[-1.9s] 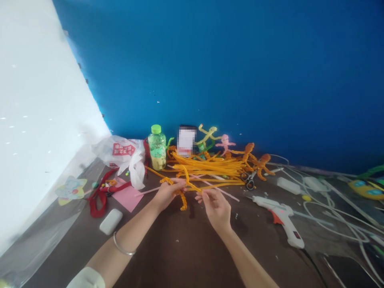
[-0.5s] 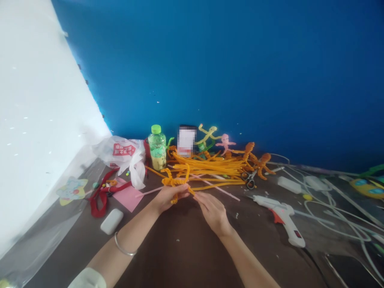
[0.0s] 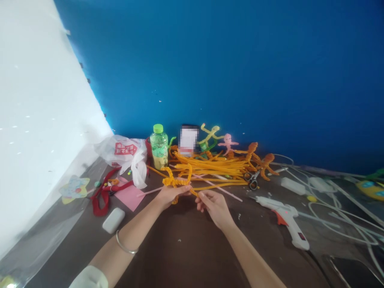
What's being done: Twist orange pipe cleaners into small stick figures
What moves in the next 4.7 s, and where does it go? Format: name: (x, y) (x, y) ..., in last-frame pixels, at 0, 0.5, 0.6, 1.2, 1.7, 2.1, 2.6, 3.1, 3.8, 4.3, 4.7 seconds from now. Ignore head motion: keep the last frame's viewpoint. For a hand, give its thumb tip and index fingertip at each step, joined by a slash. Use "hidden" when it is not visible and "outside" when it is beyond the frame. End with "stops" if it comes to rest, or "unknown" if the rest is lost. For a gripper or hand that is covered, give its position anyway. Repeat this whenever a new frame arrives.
orange pipe cleaner stick figure: (179, 182) (178, 181) (179, 182) (178, 182) (179, 184) (179, 184) (179, 184) (184, 190) stops
left hand: (190, 187)/(189, 182) (189, 185)/(188, 181) (189, 185)/(188, 180) (189, 185)/(188, 182) (190, 187)/(189, 183) (186, 182)/(188, 182) (189, 187)/(188, 185) (193, 193)/(191, 195) (190, 187)/(189, 188) (191, 190)/(190, 191) (192, 192)/(191, 194)
right hand: (198, 193)/(198, 198) (198, 194)/(199, 195) (197, 196)/(197, 195) (200, 197)/(196, 196) (199, 192)/(200, 201) (201, 190)/(201, 198) (202, 190)/(204, 198) (206, 189)/(203, 184) (209, 191)/(209, 193) (205, 191)/(205, 186) (203, 196)/(198, 190)

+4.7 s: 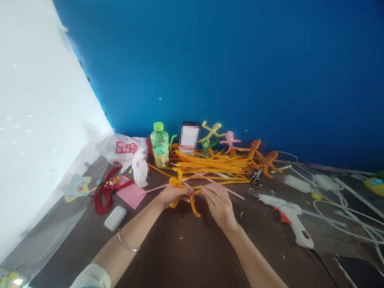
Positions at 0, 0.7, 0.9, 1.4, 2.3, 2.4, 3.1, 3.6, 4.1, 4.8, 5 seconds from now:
orange pipe cleaner stick figure: (184, 188) (183, 187) (184, 187) (188, 175) (195, 176) (195, 177) (193, 182) (200, 193) (196, 192) (193, 182) (194, 183)
left hand: (194, 190)/(192, 192) (193, 189)/(191, 191) (194, 190)/(192, 192) (172, 167)/(193, 177) (191, 181)/(199, 190) (190, 180)/(199, 188) (189, 179)/(193, 175) (197, 188)/(198, 185) (196, 185)/(196, 183) (190, 182)/(185, 182) (189, 180)/(187, 180)
right hand: (205, 194)/(199, 188) (210, 193)/(200, 186) (211, 193)/(201, 187) (205, 194)/(199, 188) (209, 188)/(205, 182) (208, 189)/(204, 185) (209, 190)/(205, 182) (210, 184)/(208, 181) (202, 189)/(202, 183) (196, 196)/(197, 191) (196, 195)/(199, 192)

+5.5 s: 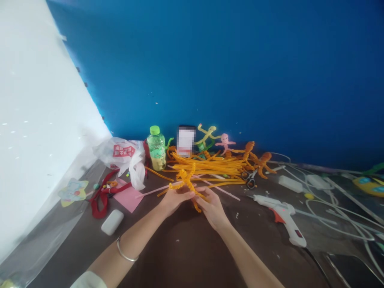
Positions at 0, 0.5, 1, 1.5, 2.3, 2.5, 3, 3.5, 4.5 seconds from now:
orange pipe cleaner stick figure: (188, 183) (180, 176) (180, 176) (180, 176) (188, 180) (188, 178) (189, 181) (190, 182) (184, 181)
long orange pipe cleaner: (214, 184) (214, 184) (214, 184) (211, 194) (223, 199) (224, 198) (225, 201) (228, 199) (221, 199)
left hand: (192, 191)/(192, 183) (186, 182)/(187, 178) (187, 182)/(187, 179) (183, 180)/(183, 173) (191, 191)/(193, 184) (190, 189)/(192, 182) (188, 185)/(190, 186) (191, 188)/(193, 188) (187, 184)/(189, 185)
right hand: (195, 195)/(196, 191) (201, 188)/(200, 186) (205, 188)/(202, 182) (191, 199)/(188, 202) (201, 193)/(197, 190) (201, 193)/(198, 191) (201, 193)/(196, 191) (197, 197)/(196, 193) (192, 200)/(191, 198)

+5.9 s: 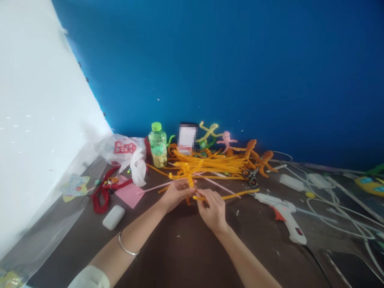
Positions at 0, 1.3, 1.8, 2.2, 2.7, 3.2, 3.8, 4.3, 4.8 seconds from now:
orange pipe cleaner stick figure: (189, 178) (197, 180) (198, 182) (194, 183) (192, 181) (189, 179) stops
long orange pipe cleaner: (226, 198) (242, 197) (242, 197) (240, 198) (239, 206) stops
left hand: (194, 189)/(196, 182) (194, 191)/(195, 185) (194, 194)/(197, 188) (195, 195)/(197, 191) (196, 193)/(198, 188) (194, 191)/(195, 188) (195, 191)/(195, 188) (195, 191)/(194, 186) (196, 192)/(195, 184)

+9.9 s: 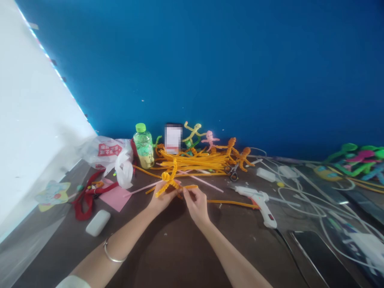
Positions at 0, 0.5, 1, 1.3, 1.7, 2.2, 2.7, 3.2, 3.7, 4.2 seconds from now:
long orange pipe cleaner: (219, 202) (218, 201) (217, 202) (217, 202) (217, 201) (217, 202) (219, 200) (219, 199) (211, 202) (217, 211)

